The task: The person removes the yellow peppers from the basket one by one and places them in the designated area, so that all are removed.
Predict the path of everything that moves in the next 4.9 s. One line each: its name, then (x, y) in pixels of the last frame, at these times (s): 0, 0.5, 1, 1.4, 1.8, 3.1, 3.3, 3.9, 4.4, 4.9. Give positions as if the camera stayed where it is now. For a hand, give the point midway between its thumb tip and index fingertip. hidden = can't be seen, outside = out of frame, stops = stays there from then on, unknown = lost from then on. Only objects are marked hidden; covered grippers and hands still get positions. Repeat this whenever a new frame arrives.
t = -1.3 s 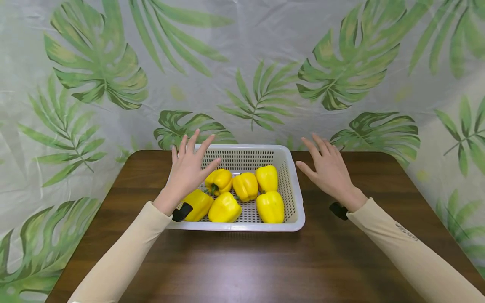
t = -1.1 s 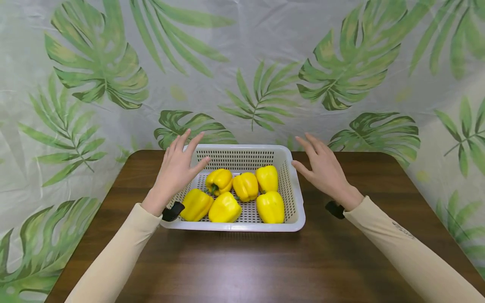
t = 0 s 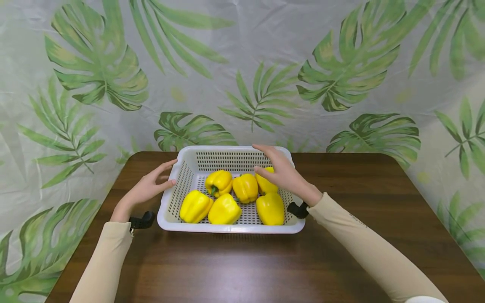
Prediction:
yellow bell pepper: (245, 189) (245, 189) (245, 189) (245, 189) (242, 188) (240, 191) (240, 191) (239, 190) (242, 186) (248, 178)
right hand: (257, 157) (249, 162) (247, 172) (245, 179) (244, 184) (244, 188) (243, 189) (242, 186) (243, 182) (251, 174)

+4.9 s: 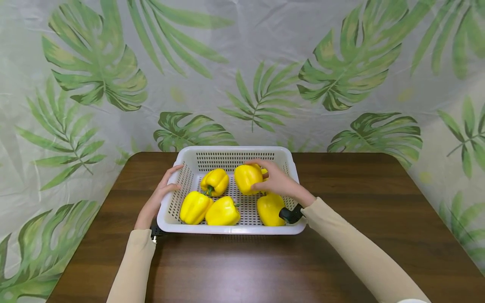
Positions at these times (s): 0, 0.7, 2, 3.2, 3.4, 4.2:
yellow bell pepper: (249, 178) (269, 168) (303, 161) (313, 174) (312, 175) (312, 178)
right hand: (251, 175) (273, 164) (309, 155) (318, 168) (317, 170) (316, 173)

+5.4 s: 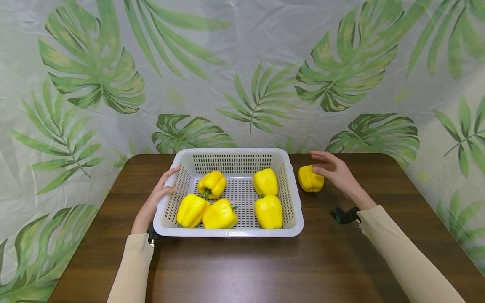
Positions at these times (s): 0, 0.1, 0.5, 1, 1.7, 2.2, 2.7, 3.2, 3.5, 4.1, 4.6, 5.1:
yellow bell pepper: (265, 182) (265, 182) (265, 182) (265, 182) (265, 182) (265, 182) (259, 183) (257, 184) (255, 184) (256, 176) (262, 168) (275, 164)
right hand: (315, 160) (310, 159) (296, 158) (278, 158) (265, 162) (262, 169) (259, 177) (256, 179) (256, 178) (259, 169) (268, 161) (282, 157)

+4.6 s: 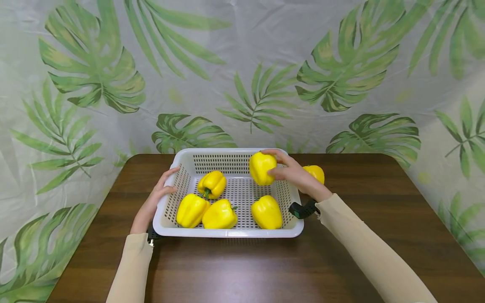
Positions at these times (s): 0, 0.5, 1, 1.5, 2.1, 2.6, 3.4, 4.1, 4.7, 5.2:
yellow bell pepper: (262, 168) (275, 165) (289, 163) (304, 164) (317, 166) (330, 168) (339, 172) (336, 179) stops
right hand: (268, 162) (282, 157) (296, 156) (311, 157) (324, 159) (336, 160) (346, 164) (341, 172) (339, 173) (343, 170)

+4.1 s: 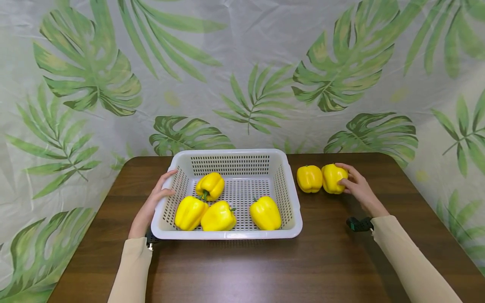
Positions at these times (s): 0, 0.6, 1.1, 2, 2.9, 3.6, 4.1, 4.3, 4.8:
right hand: (339, 171) (337, 172) (341, 170) (334, 163) (294, 172) (268, 187) (262, 197) (260, 202) (260, 209)

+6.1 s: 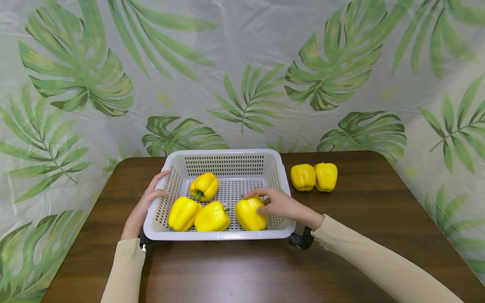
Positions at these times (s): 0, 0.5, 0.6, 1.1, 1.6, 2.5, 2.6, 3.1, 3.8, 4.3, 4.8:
yellow bell pepper: (251, 213) (250, 208) (250, 206) (262, 192) (278, 182) (303, 175) (305, 175) (318, 174) (334, 174) (344, 172) (352, 172)
right hand: (254, 204) (254, 197) (255, 194) (269, 180) (287, 170) (311, 163) (313, 164) (325, 164) (342, 165) (352, 163) (362, 163)

